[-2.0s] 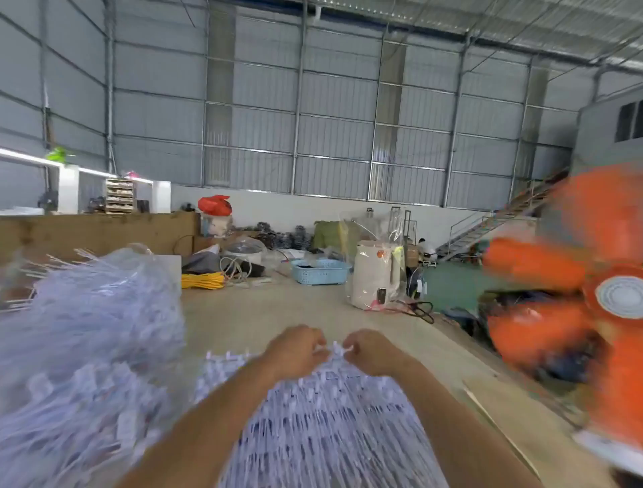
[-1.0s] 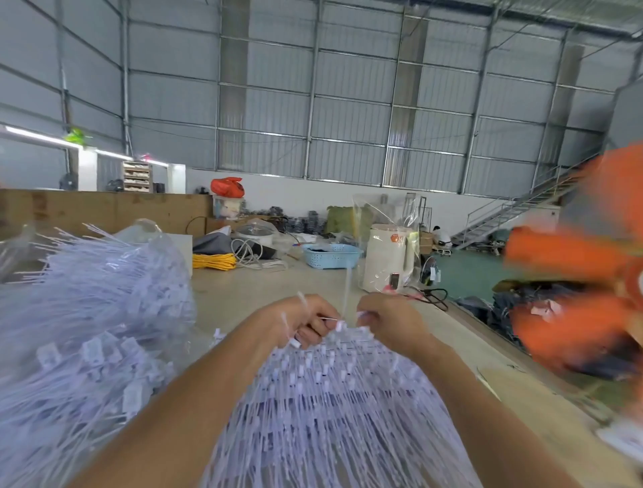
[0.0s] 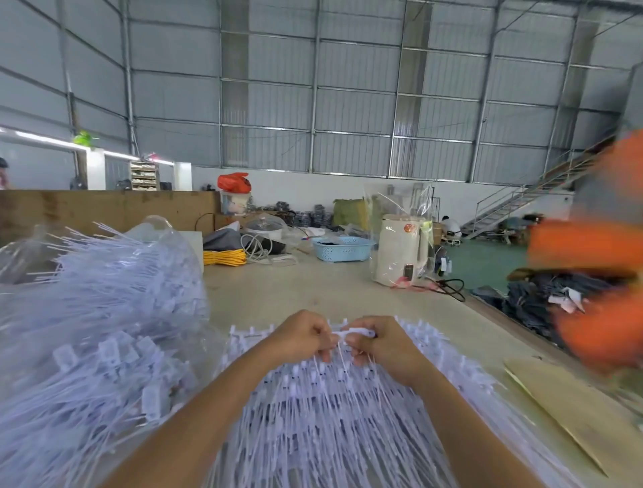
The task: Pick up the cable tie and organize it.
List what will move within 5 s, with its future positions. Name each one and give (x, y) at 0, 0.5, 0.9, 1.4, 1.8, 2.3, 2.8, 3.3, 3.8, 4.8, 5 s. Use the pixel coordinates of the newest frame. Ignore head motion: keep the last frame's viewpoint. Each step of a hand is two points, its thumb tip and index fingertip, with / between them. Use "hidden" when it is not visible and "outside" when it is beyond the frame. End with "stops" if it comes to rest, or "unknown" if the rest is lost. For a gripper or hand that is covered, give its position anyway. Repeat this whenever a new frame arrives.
small bunch of white cable ties: (344, 334) (348, 327) (353, 338) (340, 326) (343, 326) (450, 270) (346, 301) (347, 279) (66, 165) hidden hidden
left hand: (339, 339)/(328, 350) (346, 329)/(329, 333) (321, 356)/(346, 351) (335, 319)/(333, 334) (335, 318)/(331, 334) (334, 297)/(334, 311) (349, 315)/(342, 302) (337, 302)/(352, 313) (52, 197)/(61, 206) (64, 358)/(87, 356) (53, 330)/(70, 327)
right hand: (348, 338)/(344, 340) (369, 312)/(365, 315) (358, 306)/(355, 309) (338, 327)/(333, 327) (345, 328)/(349, 333) (436, 237)/(434, 235) (340, 296)/(344, 300) (349, 264)/(344, 268) (331, 356)/(330, 349) (317, 360)/(316, 357) (319, 360)/(318, 357)

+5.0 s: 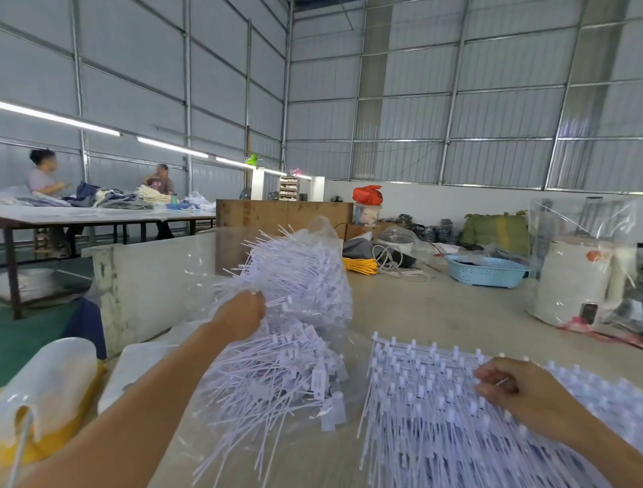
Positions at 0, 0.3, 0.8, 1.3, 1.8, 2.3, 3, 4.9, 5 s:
stack of white cable tie strips: (482, 415) (482, 415) (482, 415) (518, 434) (491, 432) (500, 436) (541, 465) (533, 307) (536, 348)
left hand: (254, 303)/(262, 303) (255, 320)/(256, 320) (353, 321)/(356, 322) (500, 414)/(485, 371) (422, 364)/(384, 340) (395, 401)/(362, 392) (407, 436)/(414, 447) unknown
right hand: (475, 387)/(474, 384) (482, 394)/(480, 389) (569, 369)/(570, 366) (639, 423)/outside (630, 433)/outside (600, 388)/(604, 384) (437, 452)/(445, 394) outside outside

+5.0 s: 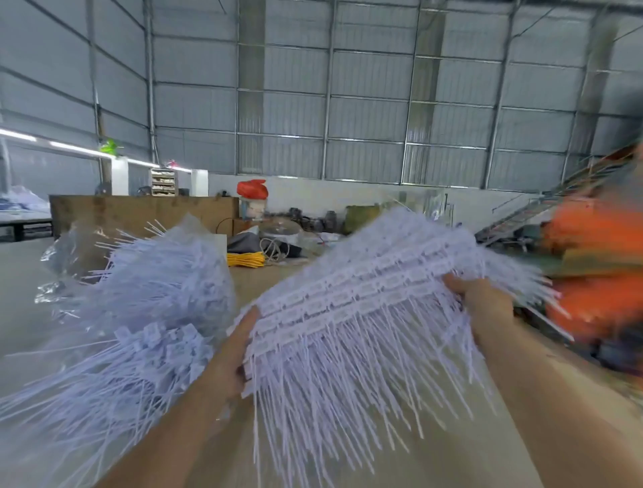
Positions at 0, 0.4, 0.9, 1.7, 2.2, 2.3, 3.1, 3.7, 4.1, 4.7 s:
stack of white cable tie strips: (367, 307) (375, 379) (386, 382) (372, 385) stops
long strip of white cable ties: hidden (378, 365) (386, 370) (370, 315) (396, 340) (401, 342) (393, 335) (441, 325) (386, 336) (393, 349)
small bunch of white cable ties: hidden hidden hidden hidden hidden hidden hidden (272, 329) (297, 330) (295, 330)
left hand: (262, 305)/(279, 310) (295, 340)/(260, 347) (298, 333)/(274, 325) (314, 321)/(289, 308) (314, 343)/(316, 328) (318, 341)/(319, 317) (310, 314)/(302, 331) (298, 309)/(276, 325) (286, 293)/(324, 329) (310, 313)/(308, 339)
right hand: (441, 279)/(444, 281) (454, 372)/(459, 386) (507, 361)/(513, 358) (348, 310)/(364, 309) (386, 328)/(372, 320) (347, 322)/(339, 312) (318, 321)/(317, 321) (337, 296)/(344, 304) (312, 317)/(303, 300) (318, 331)/(319, 335)

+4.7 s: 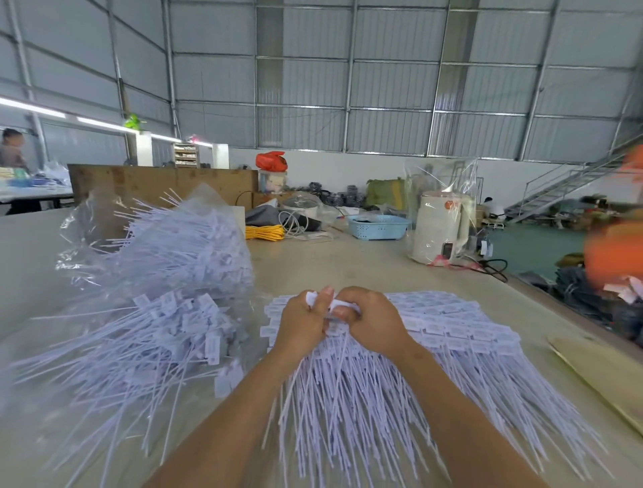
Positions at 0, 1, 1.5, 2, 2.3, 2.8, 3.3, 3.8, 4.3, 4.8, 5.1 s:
long strip of white cable ties: (417, 325) (440, 343) (450, 345) (444, 343) (437, 340) (440, 342) (436, 333) (423, 323) (436, 312) (433, 315) (431, 311)
small bunch of white cable ties: (312, 302) (209, 265) hidden hidden hidden hidden hidden hidden hidden hidden hidden
left hand: (329, 285)/(326, 311) (215, 269)/(207, 275) (182, 308)/(197, 288) (372, 290)/(365, 315) (353, 295)/(360, 301) (351, 297)/(355, 309) (350, 298)/(350, 323) (342, 316)/(341, 320) (343, 317)/(344, 322) (335, 298)/(331, 304) (336, 283)/(351, 302)
right hand: (337, 304)/(337, 308) (352, 311)/(348, 305) (356, 314)/(347, 304) (358, 313)/(350, 277) (356, 307)/(360, 307) (355, 311)/(362, 323) (359, 313)/(356, 316) (348, 319)/(348, 324) (357, 312)/(351, 315) (362, 299)/(365, 310) (346, 295)/(351, 301)

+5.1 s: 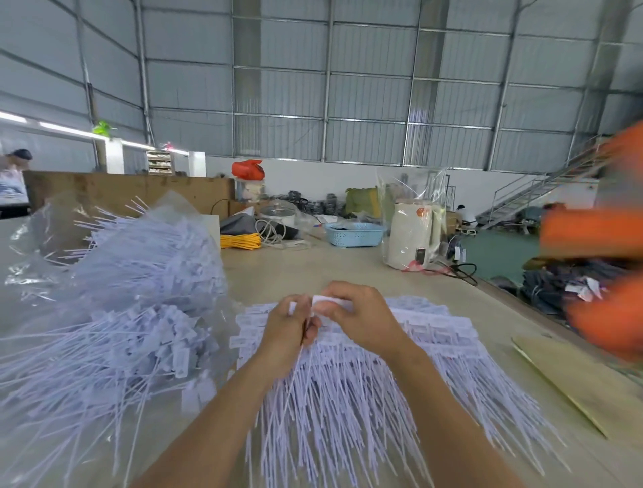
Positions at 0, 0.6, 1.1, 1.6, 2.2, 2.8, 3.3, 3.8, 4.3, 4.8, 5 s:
long strip of white cable ties: (399, 316) (405, 341) (400, 313) (412, 335) (409, 330) (403, 331) (394, 294) (393, 329) (398, 333) (419, 332) (418, 334)
small bunch of white cable ties: (295, 314) (302, 312) (304, 339) (201, 254) hidden hidden hidden hidden hidden hidden hidden
left hand: (307, 291)/(322, 309) (318, 298)/(325, 308) (320, 312)/(316, 331) (220, 241)/(219, 264) (143, 310)/(138, 288) (341, 304)/(340, 320) (329, 295)/(334, 306) (318, 296)/(319, 306) (326, 290)/(325, 312) (319, 307)/(312, 318) (309, 288)/(312, 307)
right hand: (315, 302)/(320, 308) (327, 315)/(332, 328) (326, 314)/(321, 321) (341, 314)/(341, 320) (336, 313)/(338, 309) (343, 322)/(345, 302) (369, 299)/(387, 290) (342, 314)/(353, 318) (331, 311)/(333, 317) (349, 306)/(349, 305) (348, 298)/(348, 297)

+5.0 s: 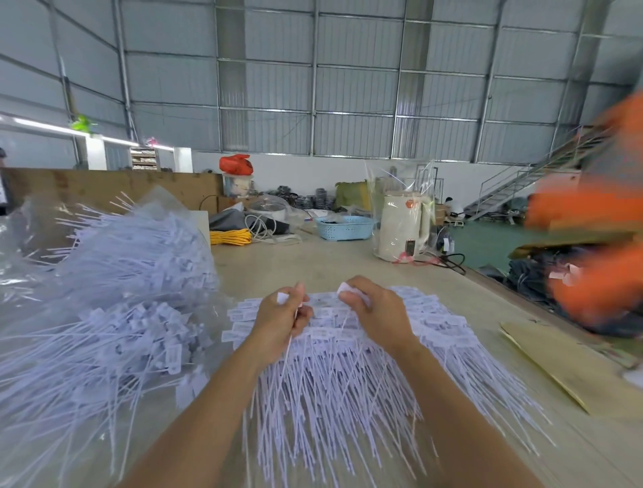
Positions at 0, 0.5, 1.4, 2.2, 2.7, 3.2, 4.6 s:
long strip of white cable ties: (410, 322) (396, 327) (403, 320) (415, 334) (410, 329) (407, 331) (396, 327)
small bunch of white cable ties: (285, 302) (313, 299) (303, 309) hidden hidden hidden hidden
left hand: (302, 281)/(305, 299) (330, 281)/(336, 293) (323, 294)/(318, 314) (158, 325)/(151, 297) (216, 283)/(199, 268) (333, 323)/(325, 298) (317, 299)/(320, 303)
right hand: (340, 289)/(341, 289) (323, 309)/(329, 277) (329, 306)/(327, 304) (344, 304)/(350, 305) (342, 301)/(346, 294) (344, 320)/(351, 306) (344, 299)/(335, 296)

